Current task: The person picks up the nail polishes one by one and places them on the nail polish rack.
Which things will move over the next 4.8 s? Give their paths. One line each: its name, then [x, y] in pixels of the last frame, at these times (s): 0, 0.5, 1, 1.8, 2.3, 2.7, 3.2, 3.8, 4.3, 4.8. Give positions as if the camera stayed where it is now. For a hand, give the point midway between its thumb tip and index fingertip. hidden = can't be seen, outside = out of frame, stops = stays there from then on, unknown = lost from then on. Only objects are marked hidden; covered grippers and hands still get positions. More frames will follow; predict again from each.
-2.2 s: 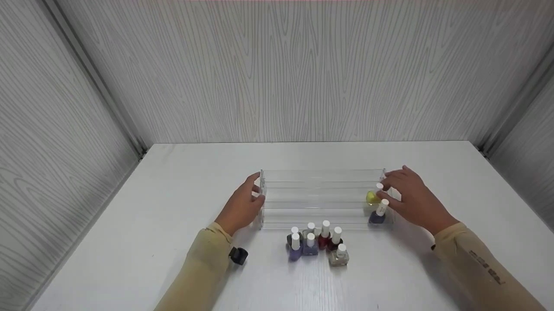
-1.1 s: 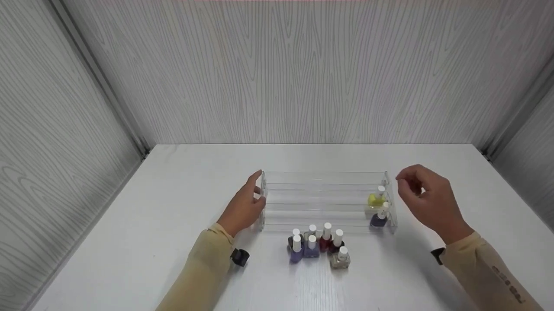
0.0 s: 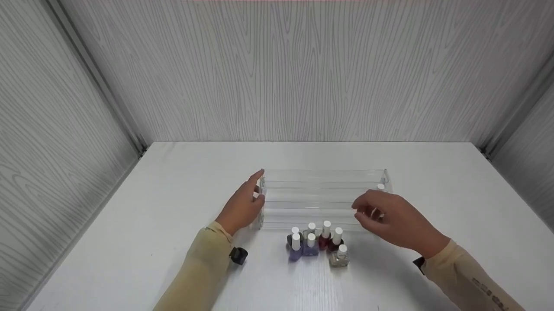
right hand: [352, 210] [338, 224] [336, 227] [337, 229] [339, 227] [344, 224] [344, 223] [340, 230] [339, 235] [338, 236]

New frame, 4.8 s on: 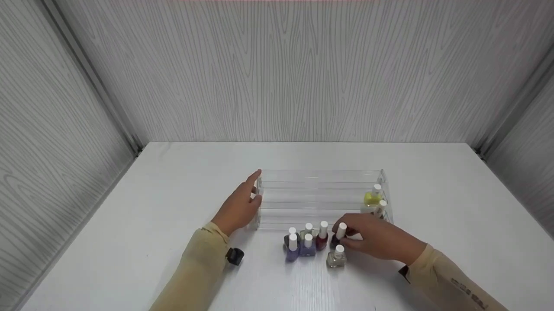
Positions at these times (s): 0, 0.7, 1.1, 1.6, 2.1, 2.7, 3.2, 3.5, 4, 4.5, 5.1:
dark maroon nail polish bottle with white cap: [338, 237] [339, 237] [339, 236] [338, 235] [337, 236] [336, 234] [337, 235] [339, 234] [343, 226] [347, 221] [351, 216]
right hand: [335, 236] [336, 236] [334, 236] [334, 235] [334, 236] [333, 236] [333, 235] [336, 234] [342, 227] [345, 222] [350, 217]

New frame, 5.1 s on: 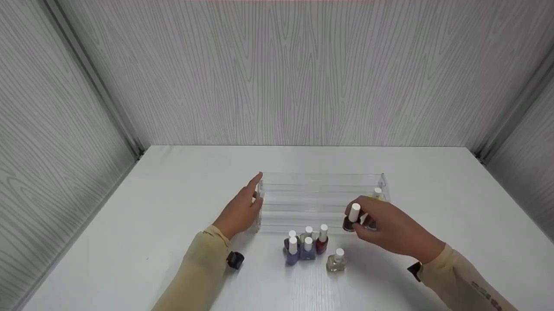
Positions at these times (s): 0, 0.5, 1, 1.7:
dark maroon nail polish bottle with white cap: [351, 219] [357, 213] [359, 210] [363, 204]
right hand: [351, 220] [354, 213] [356, 210] [359, 204]

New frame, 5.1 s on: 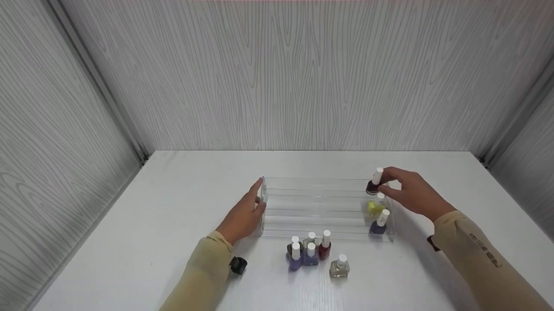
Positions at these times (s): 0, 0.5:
right hand: [373, 182] [392, 174]

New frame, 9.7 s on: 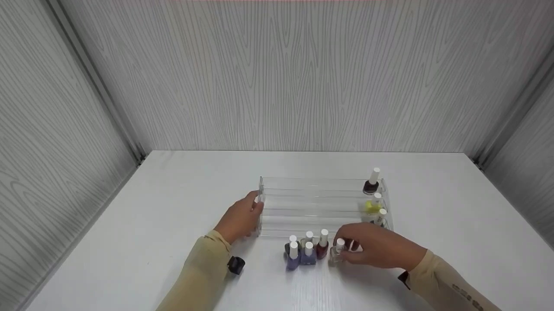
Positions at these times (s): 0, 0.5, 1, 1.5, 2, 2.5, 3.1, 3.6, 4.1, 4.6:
clear glitter nail polish bottle with white cap: [337, 252] [340, 238] [342, 224] [342, 221] [345, 208] [346, 206] [345, 209] [339, 207] [327, 200] [322, 201]
right hand: [334, 248] [339, 234] [340, 221] [340, 217] [343, 206] [343, 204] [342, 207] [335, 206] [324, 198] [318, 197]

